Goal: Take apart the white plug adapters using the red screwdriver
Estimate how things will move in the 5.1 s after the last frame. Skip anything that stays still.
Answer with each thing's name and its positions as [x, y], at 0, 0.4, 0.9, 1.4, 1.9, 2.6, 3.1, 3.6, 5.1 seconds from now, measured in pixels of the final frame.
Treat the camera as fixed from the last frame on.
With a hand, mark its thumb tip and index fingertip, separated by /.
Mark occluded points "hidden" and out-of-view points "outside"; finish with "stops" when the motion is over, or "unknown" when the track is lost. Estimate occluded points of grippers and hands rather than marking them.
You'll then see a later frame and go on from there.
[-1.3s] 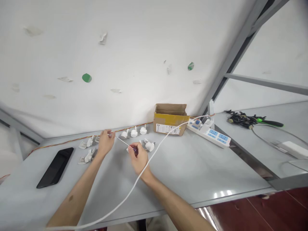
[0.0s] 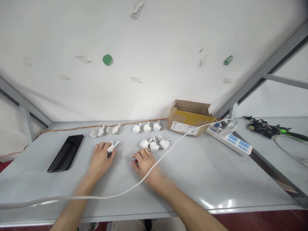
white plug adapter: [112, 147] [115, 147] [113, 148] [117, 151] [113, 148] [97, 140] [107, 145] [109, 146] [97, 144]
white plug cover: hidden hidden [103, 150] [103, 150] hidden hidden hidden hidden [112, 149]
left hand: [114, 149]/[112, 145] [113, 148]/[113, 144] [106, 148]/[105, 146] [101, 148]/[103, 147] [113, 149]/[115, 145] [98, 143]/[99, 136] [111, 148]/[111, 139] [112, 149]/[115, 142] [101, 144]/[102, 142]
right hand: [134, 162]/[134, 159] [131, 163]/[130, 157] [108, 154]/[119, 142] [114, 158]/[121, 139] [113, 159]/[114, 139] [115, 148]/[114, 141] [112, 142]/[112, 140] [114, 142]/[114, 140] [114, 153]/[114, 144]

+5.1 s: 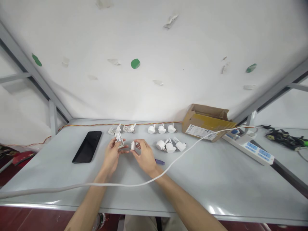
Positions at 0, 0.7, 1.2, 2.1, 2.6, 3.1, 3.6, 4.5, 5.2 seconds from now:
red-handled screwdriver: [158, 161] [158, 161] [158, 161] [158, 161] [158, 161] [158, 161] [158, 161] [154, 160] [143, 145]
white plug adapter: [119, 139] [123, 142] [126, 142] [128, 140] [128, 140] [126, 141] [129, 142] [120, 139] [120, 141]
white plug cover: [133, 146] [132, 144] [125, 146] [128, 145] [128, 144] [126, 144] [128, 145] hidden hidden
left hand: [122, 140]/[122, 139] [123, 140]/[126, 140] [120, 138]/[127, 138] [130, 142]/[130, 137] [131, 144]/[131, 138] [130, 144]/[129, 137] [131, 146]/[128, 137] [124, 141]/[119, 135] [120, 137]/[118, 137]
right hand: [133, 150]/[134, 142] [133, 149]/[133, 138] [129, 151]/[124, 142] [132, 149]/[127, 142] [132, 150]/[127, 142] [131, 151]/[127, 142] [133, 150]/[129, 144] [162, 165]/[160, 162] [145, 145]/[145, 143]

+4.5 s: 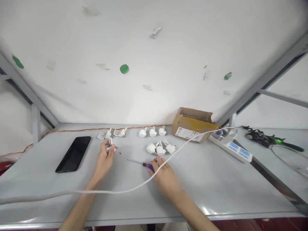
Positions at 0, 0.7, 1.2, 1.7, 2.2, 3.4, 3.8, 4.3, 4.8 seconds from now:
red-handled screwdriver: [144, 164] [132, 150] [141, 145] [140, 146] [140, 147] [133, 157] stops
white plug adapter: [110, 144] [110, 146] [117, 149] [121, 154] [122, 155] [117, 149] [116, 149] [116, 150] [116, 152]
left hand: [114, 146]/[109, 140] [110, 142]/[108, 142] [117, 145]/[118, 148] [122, 150]/[124, 153] [123, 150]/[125, 154] [118, 144]/[117, 149] [117, 144]/[116, 149] [115, 145]/[116, 149] [119, 149]/[117, 148]
right hand: [152, 169]/[150, 167] [135, 149]/[135, 147] [147, 142]/[147, 141] [147, 144]/[146, 142] [146, 145]/[145, 143] [134, 160]/[135, 156] [135, 158]/[137, 156] stops

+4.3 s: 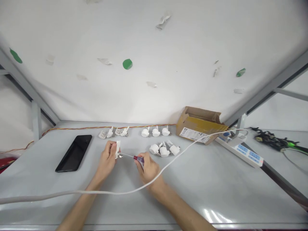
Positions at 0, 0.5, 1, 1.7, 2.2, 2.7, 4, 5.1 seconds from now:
red-handled screwdriver: [135, 157] [137, 157] [136, 158] [136, 157] [137, 157] [136, 159] [135, 163] [153, 154]
white plug adapter: [117, 150] [118, 152] [118, 153] [119, 153] [118, 154] [117, 154] [119, 154] [128, 151]
left hand: [116, 145]/[118, 149] [120, 149]/[118, 148] [120, 152]/[117, 147] [120, 153]/[118, 149] [120, 155]/[117, 152] [120, 153]/[116, 150] [122, 152]/[119, 151] [133, 150]/[129, 149]
right hand: [137, 160]/[139, 156] [138, 158]/[140, 157] [138, 159]/[137, 158] [139, 158]/[137, 157] [139, 158]/[137, 158] [138, 160]/[136, 162] [136, 163]/[134, 169] [155, 157]/[158, 153]

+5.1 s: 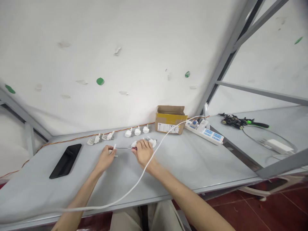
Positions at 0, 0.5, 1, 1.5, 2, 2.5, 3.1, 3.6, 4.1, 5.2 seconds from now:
red-handled screwdriver: [131, 148] [138, 156] [155, 138] [143, 149] [133, 156] [113, 155] stops
white plug adapter: [113, 151] [118, 150] [125, 149] stops
white plug adapter: [110, 136] [110, 136] [110, 136] [110, 136] [110, 136] [112, 137] [114, 138] [111, 143] [106, 139] [110, 143]
left hand: [116, 149]/[113, 149] [121, 146]/[117, 148] [125, 140]/[122, 142] [109, 138]/[106, 136] [106, 142]/[106, 141] [102, 141]/[102, 141] [102, 141]/[104, 141] [106, 140]/[110, 143] [103, 139]/[104, 138] [109, 144]/[110, 138]
right hand: [132, 151]/[136, 148] [138, 153]/[137, 151] [154, 140]/[153, 142] [143, 152]/[143, 153] [137, 161]/[138, 159] [110, 142]/[111, 136] [111, 141]/[112, 136] [108, 146]/[109, 140] [109, 145]/[109, 139] [110, 137]/[108, 140]

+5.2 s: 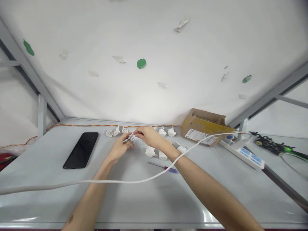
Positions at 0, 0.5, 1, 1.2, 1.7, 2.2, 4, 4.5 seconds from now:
white plug adapter: [131, 138] [131, 139] [116, 131] [116, 131] [116, 131] [118, 132] [125, 134] [123, 134]
white plug cover: [126, 130] [126, 130] [125, 132] [125, 130] [131, 136] [132, 139] [126, 138] [124, 138]
left hand: [134, 140]/[134, 134] [134, 140]/[134, 135] [119, 132]/[118, 128] [120, 131]/[118, 128] [119, 132]/[118, 129] [120, 134]/[119, 131] [126, 134]/[127, 133] [125, 134]/[125, 133]
right hand: [137, 133]/[134, 136] [135, 135]/[136, 134] [128, 137]/[126, 132] [127, 138]/[122, 131] [131, 140]/[130, 133] [132, 143]/[134, 136] [127, 142]/[126, 135] [153, 156]/[152, 153]

